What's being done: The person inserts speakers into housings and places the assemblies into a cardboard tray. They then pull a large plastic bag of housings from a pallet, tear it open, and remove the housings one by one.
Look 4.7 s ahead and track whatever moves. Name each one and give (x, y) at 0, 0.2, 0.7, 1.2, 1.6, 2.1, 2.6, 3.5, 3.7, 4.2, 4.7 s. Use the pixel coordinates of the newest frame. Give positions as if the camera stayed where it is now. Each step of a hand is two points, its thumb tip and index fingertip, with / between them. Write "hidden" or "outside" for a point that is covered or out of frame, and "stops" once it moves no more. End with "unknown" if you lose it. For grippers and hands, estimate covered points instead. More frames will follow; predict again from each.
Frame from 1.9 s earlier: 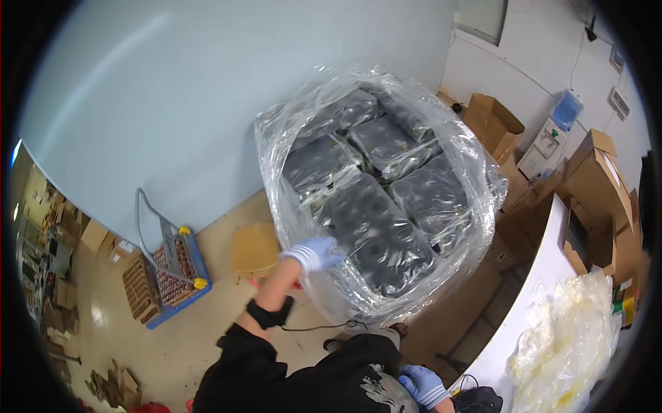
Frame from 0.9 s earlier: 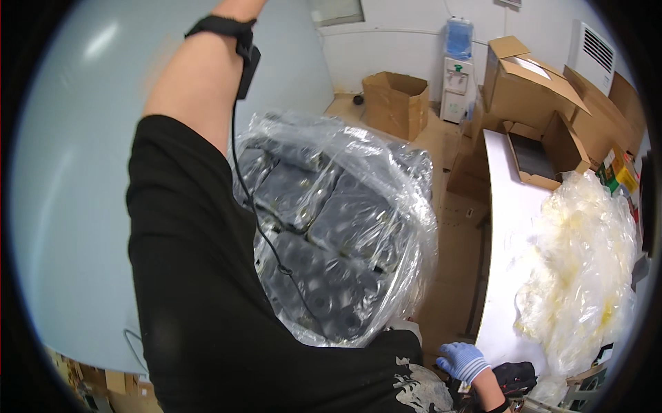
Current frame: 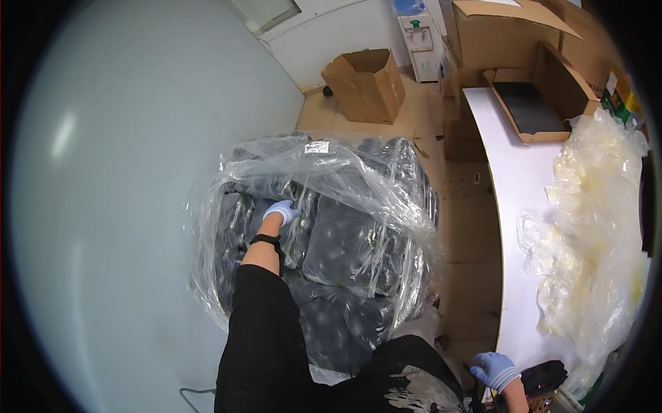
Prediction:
left hand: (299, 213)/(289, 203) (302, 210)/(292, 201) (300, 208)/(295, 199) (293, 204)/(290, 205) (286, 201)/(284, 202) (293, 207)/(291, 208) (293, 196)/(275, 189) (301, 183)/(293, 177) (307, 176)/(297, 169) (289, 172)/(281, 172) (288, 174)/(283, 174)
right hand: (472, 371)/(476, 362) (462, 362)/(467, 353) (446, 339)/(448, 333) (450, 329)/(451, 322) (449, 335)/(454, 327) (447, 328)/(450, 319) (451, 323)/(452, 315) (444, 322)/(445, 314) (443, 318)/(445, 312) (446, 317)/(447, 310) (446, 320)/(448, 315)

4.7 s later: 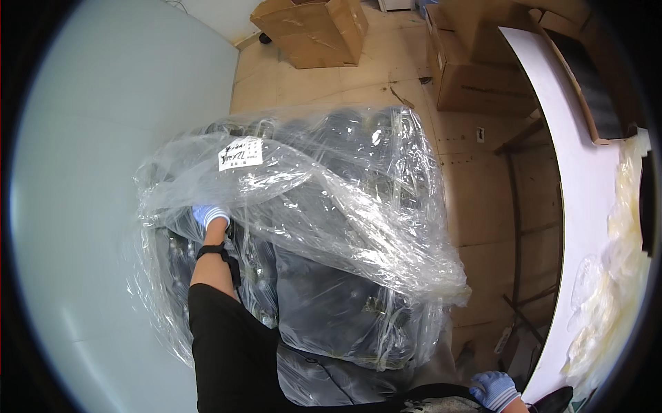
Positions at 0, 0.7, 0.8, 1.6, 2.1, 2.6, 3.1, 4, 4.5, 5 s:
clear plastic bag of black housings: (205, 200) (201, 202) (203, 202) (203, 203) (199, 202) (198, 232) (220, 284) (356, 408) (359, 387) (367, 348)
left hand: (218, 192)/(211, 192) (217, 189)/(210, 186) (217, 189)/(213, 187) (219, 192)/(214, 194) (218, 205)/(213, 210) (225, 266)/(221, 269) (276, 330)/(272, 331) outside outside outside
right hand: (474, 389)/(476, 380) (470, 385)/(472, 377) (471, 384)/(472, 377) (467, 385)/(469, 376) (465, 386)/(468, 375) (463, 387)/(466, 375) (467, 393)/(470, 379) (428, 387)/(418, 381) (460, 370)/(455, 368) (469, 373)/(464, 376)

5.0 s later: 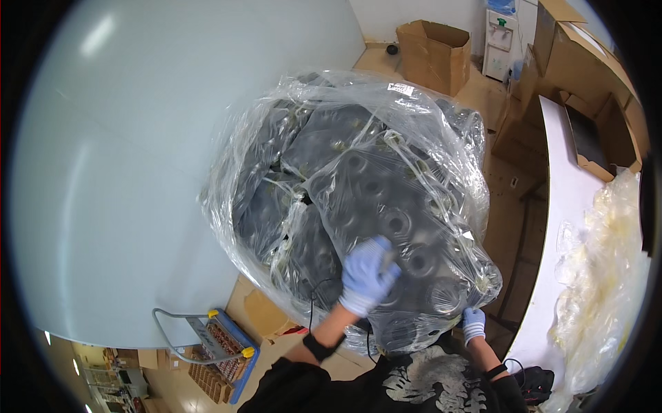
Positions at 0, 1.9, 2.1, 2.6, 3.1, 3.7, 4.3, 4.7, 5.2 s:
clear plastic bag of black housings: (401, 237) (484, 261) (503, 259) (572, 255) (558, 274) (572, 275) (576, 281) (574, 280) (578, 284)
left hand: (394, 269)/(381, 245) (440, 236)/(455, 238) (455, 224)/(469, 227) (512, 190)/(523, 196) (531, 208)/(535, 211) (555, 341)/(569, 329) (569, 337)/(579, 324) (569, 335)/(574, 321) (569, 319)/(575, 317)
right hand: (466, 309)/(460, 314) (580, 297)/(564, 306) (591, 318)/(582, 318) (580, 368)/(573, 368) (543, 370)/(535, 369) (535, 365)/(534, 367) (528, 389)/(531, 385) (536, 368)/(541, 362) (561, 333)/(569, 325)

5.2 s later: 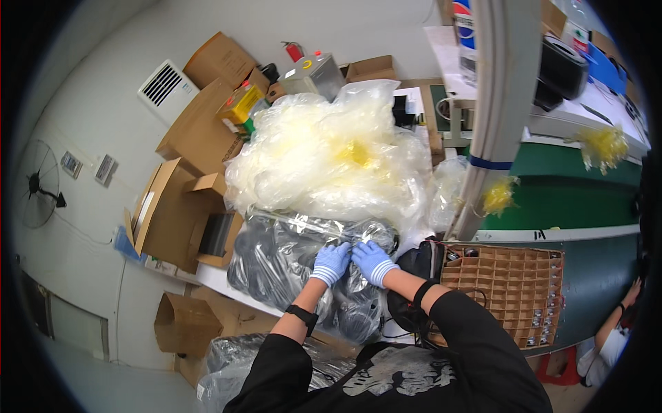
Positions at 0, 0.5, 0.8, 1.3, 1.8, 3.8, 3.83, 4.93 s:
left hand: (348, 258)/(347, 247) (347, 276)/(344, 267) (336, 323)/(330, 318) (353, 343)/(342, 333) (356, 331)/(346, 326) (364, 321)/(360, 305) (364, 320)/(361, 303) (358, 322)/(361, 303)
right hand: (359, 268)/(352, 257) (355, 262)/(356, 255) (357, 258)/(360, 254) (359, 255)/(360, 250) (346, 313)/(342, 305) (402, 328)/(392, 316) (400, 328)/(388, 316) (388, 308)/(387, 308)

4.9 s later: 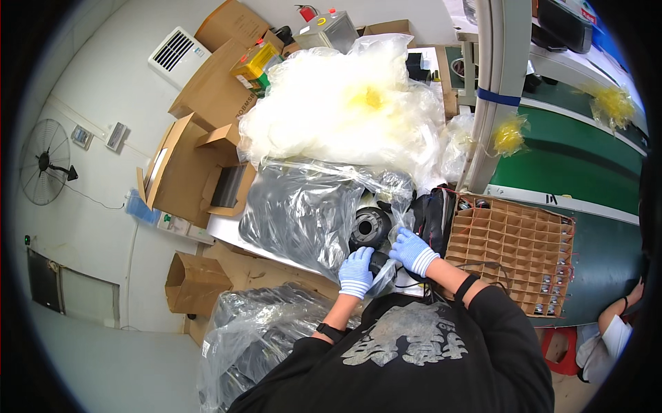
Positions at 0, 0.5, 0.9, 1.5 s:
right hand: (397, 256)/(397, 256) (407, 266)/(404, 263) (400, 274)/(394, 260) (405, 269)/(401, 266)

